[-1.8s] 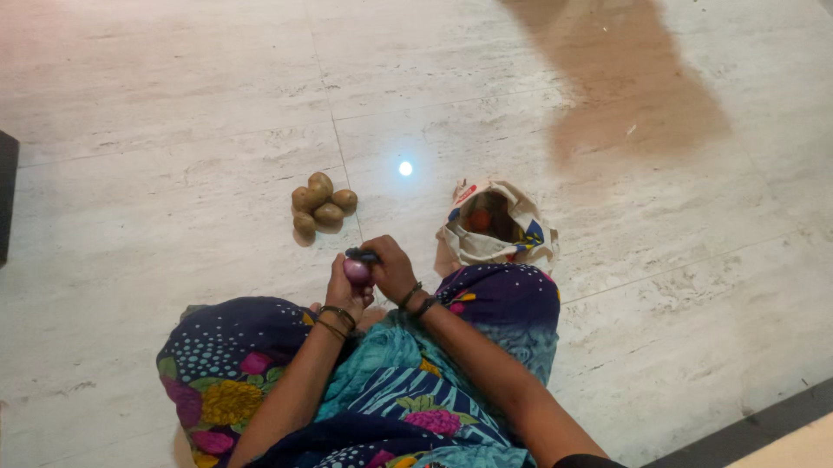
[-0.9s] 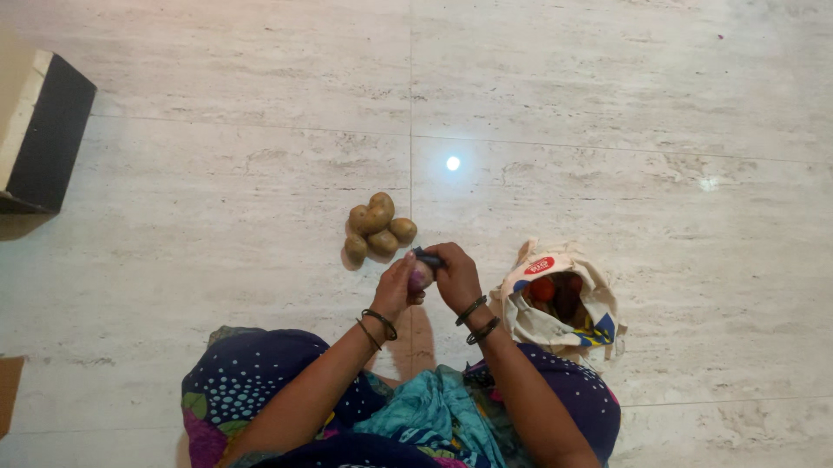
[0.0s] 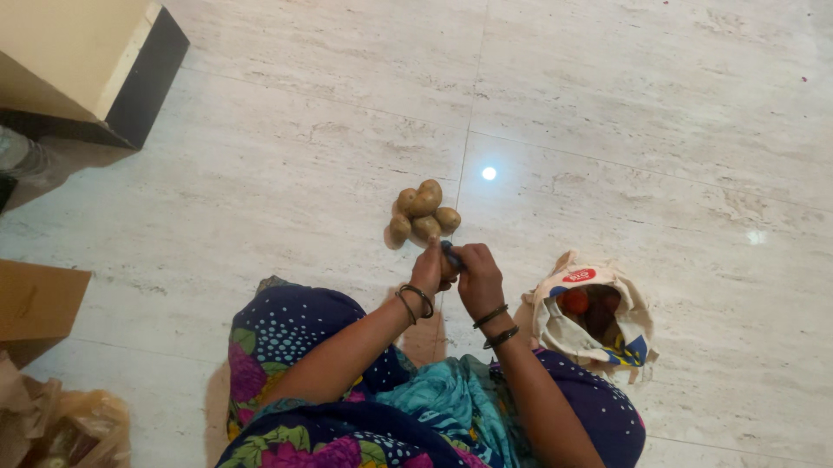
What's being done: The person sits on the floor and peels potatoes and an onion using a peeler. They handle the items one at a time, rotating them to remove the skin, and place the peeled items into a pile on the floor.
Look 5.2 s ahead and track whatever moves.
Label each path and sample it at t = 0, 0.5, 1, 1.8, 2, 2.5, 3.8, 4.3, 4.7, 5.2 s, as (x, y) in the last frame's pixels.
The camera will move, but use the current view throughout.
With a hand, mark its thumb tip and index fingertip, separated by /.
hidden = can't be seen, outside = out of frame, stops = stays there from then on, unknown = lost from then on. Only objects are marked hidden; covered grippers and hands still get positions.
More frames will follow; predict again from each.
left hand: (431, 233)/(447, 259) (432, 232)/(451, 258) (429, 236)/(453, 266) (424, 232)/(443, 250) (433, 236)/(452, 262) (439, 236)/(457, 261) (414, 233)/(444, 245) (423, 235)/(443, 245) (439, 239)/(463, 268) (432, 235)/(465, 254)

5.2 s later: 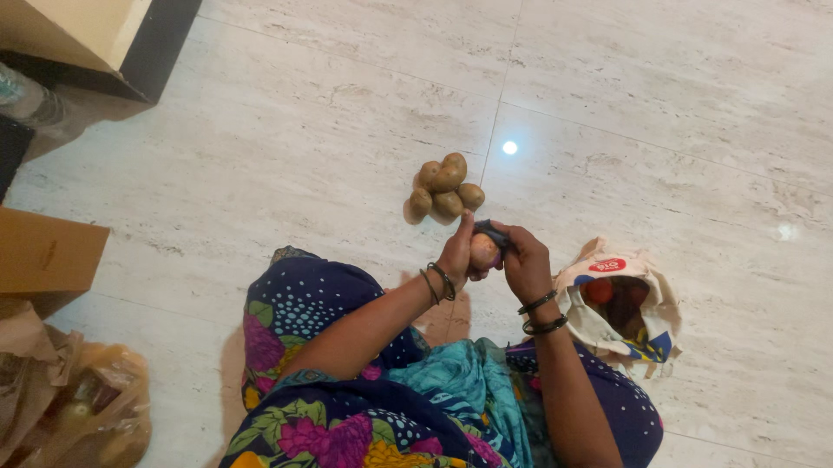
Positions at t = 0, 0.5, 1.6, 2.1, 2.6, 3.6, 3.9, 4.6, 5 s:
red onion: (483, 251) (470, 250) (485, 237) (494, 238) (490, 232) (486, 240) (485, 242) (467, 238) (478, 239)
small dark blue folded cloth: (492, 234) (470, 243) (500, 232) (511, 231) (507, 233) (500, 234) (499, 231) (474, 236) (490, 232)
left hand: (462, 210)/(495, 233) (460, 215)/(484, 231) (476, 219)/(495, 222) (484, 222)/(496, 223) (482, 220)/(492, 221) (477, 221)/(488, 227) (477, 219)/(490, 228) (464, 219)/(474, 218) (471, 218)/(483, 225)
right hand: (506, 244)/(492, 224) (486, 252)/(475, 236) (519, 246)/(509, 227) (527, 245)/(518, 226) (523, 246)/(514, 228) (517, 247)/(505, 227) (514, 247)/(505, 227) (489, 247)/(480, 233) (509, 246)/(500, 227)

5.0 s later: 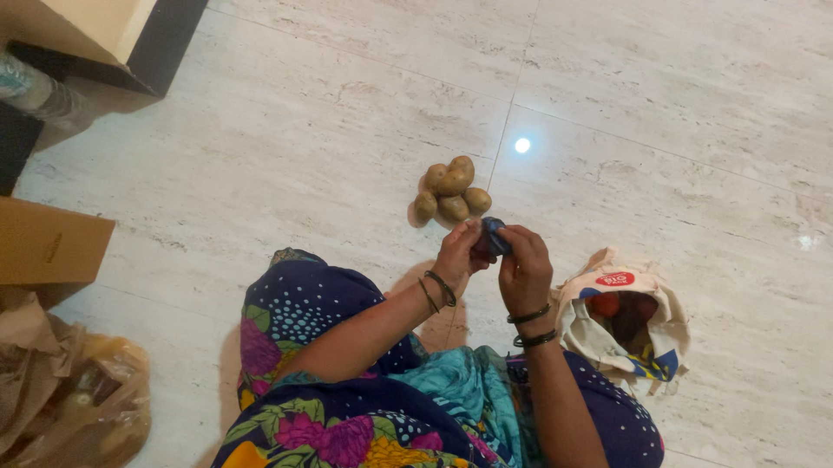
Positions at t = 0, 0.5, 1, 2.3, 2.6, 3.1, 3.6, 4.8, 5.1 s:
red onion: (482, 242) (488, 246) (491, 250) (475, 243) (497, 248) (491, 247) (483, 251) (495, 252) (470, 233)
small dark blue folded cloth: (493, 237) (504, 237) (505, 237) (486, 238) (516, 232) (505, 240) (496, 239) (514, 239) (471, 244)
left hand: (475, 221)/(487, 227) (482, 227)/(493, 232) (484, 230)/(493, 233) (475, 225)/(481, 222) (490, 236)/(494, 232) (490, 236)/(491, 232) (468, 224)/(484, 247) (480, 228)/(496, 236) (450, 214)/(475, 222)
right hand: (513, 252)/(503, 232) (523, 248)/(514, 228) (523, 249)/(513, 227) (491, 250)/(492, 239) (522, 243)/(518, 224) (520, 252)/(511, 228) (509, 255)/(496, 227) (520, 248)/(511, 222) (491, 255)/(479, 234)

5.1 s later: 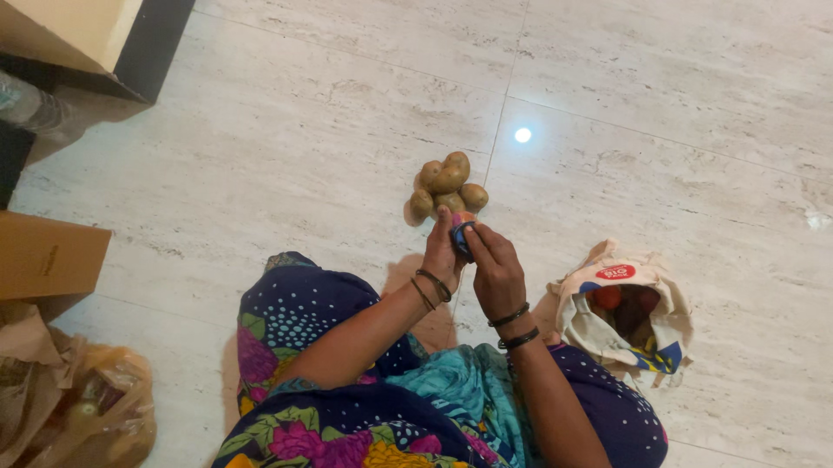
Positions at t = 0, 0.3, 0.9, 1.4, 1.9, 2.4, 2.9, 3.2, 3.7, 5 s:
red onion: (462, 227) (479, 248) (474, 244) (469, 239) (475, 248) (478, 254) (474, 257) hidden hidden (423, 295)
small dark blue folded cloth: (462, 241) (492, 234) (483, 232) (482, 229) (481, 233) (486, 240) (481, 246) (444, 237) (438, 240) (453, 265)
left hand: (440, 210)/(467, 217) (457, 216)/(484, 248) (456, 213)/(486, 238) (443, 213)/(478, 244) (454, 215)/(478, 251) (467, 217)/(480, 251) (464, 218)/(475, 258) (437, 209)/(461, 236) (425, 203)/(451, 226) (408, 276)/(426, 273)
right hand: (483, 251)/(469, 230) (505, 250)/(487, 220) (497, 245)/(484, 220) (498, 245)/(482, 214) (496, 248)/(482, 219) (497, 251)/(483, 226) (492, 252)/(476, 228) (461, 258)/(449, 228) (457, 254)/(442, 234) (456, 271)/(455, 249)

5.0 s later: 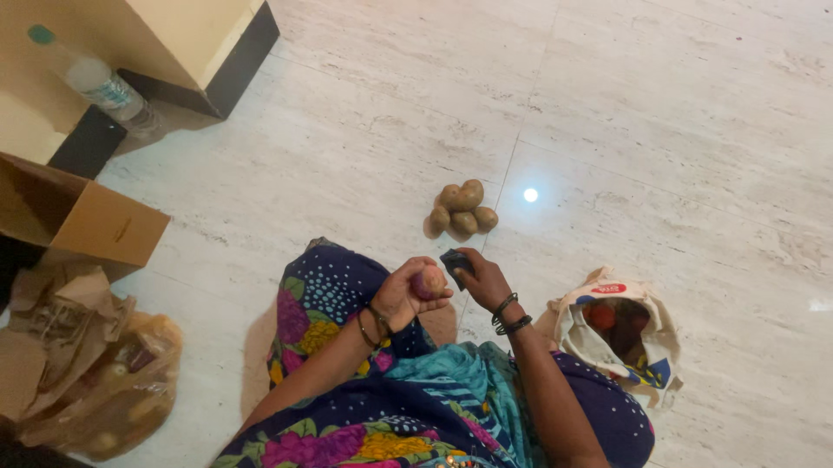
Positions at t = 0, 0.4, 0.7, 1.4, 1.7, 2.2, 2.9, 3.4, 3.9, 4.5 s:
red onion: (428, 282) (442, 299) (450, 302) (457, 302) (455, 294) (451, 295) (454, 286) (465, 291) (465, 294) (457, 282)
small dark blue folded cloth: (456, 265) (452, 289) (472, 297) (473, 288) (481, 292) (454, 291) (468, 284) (480, 277) stops
left hand: (418, 262)/(433, 265) (456, 288)/(453, 286) (457, 277)/(457, 290) (457, 277)/(460, 289) (451, 278)/(455, 275) (449, 275)/(458, 271) (454, 277)/(455, 273) (458, 280)/(465, 279) (460, 282)/(466, 280) (452, 270)/(459, 273)
right hand: (458, 270)/(458, 253) (458, 294)/(455, 291) (465, 303)/(470, 289) (469, 293)/(471, 281) (483, 292)/(489, 287) (463, 299)/(458, 281) (468, 289)/(471, 282) (481, 283)/(478, 275) stops

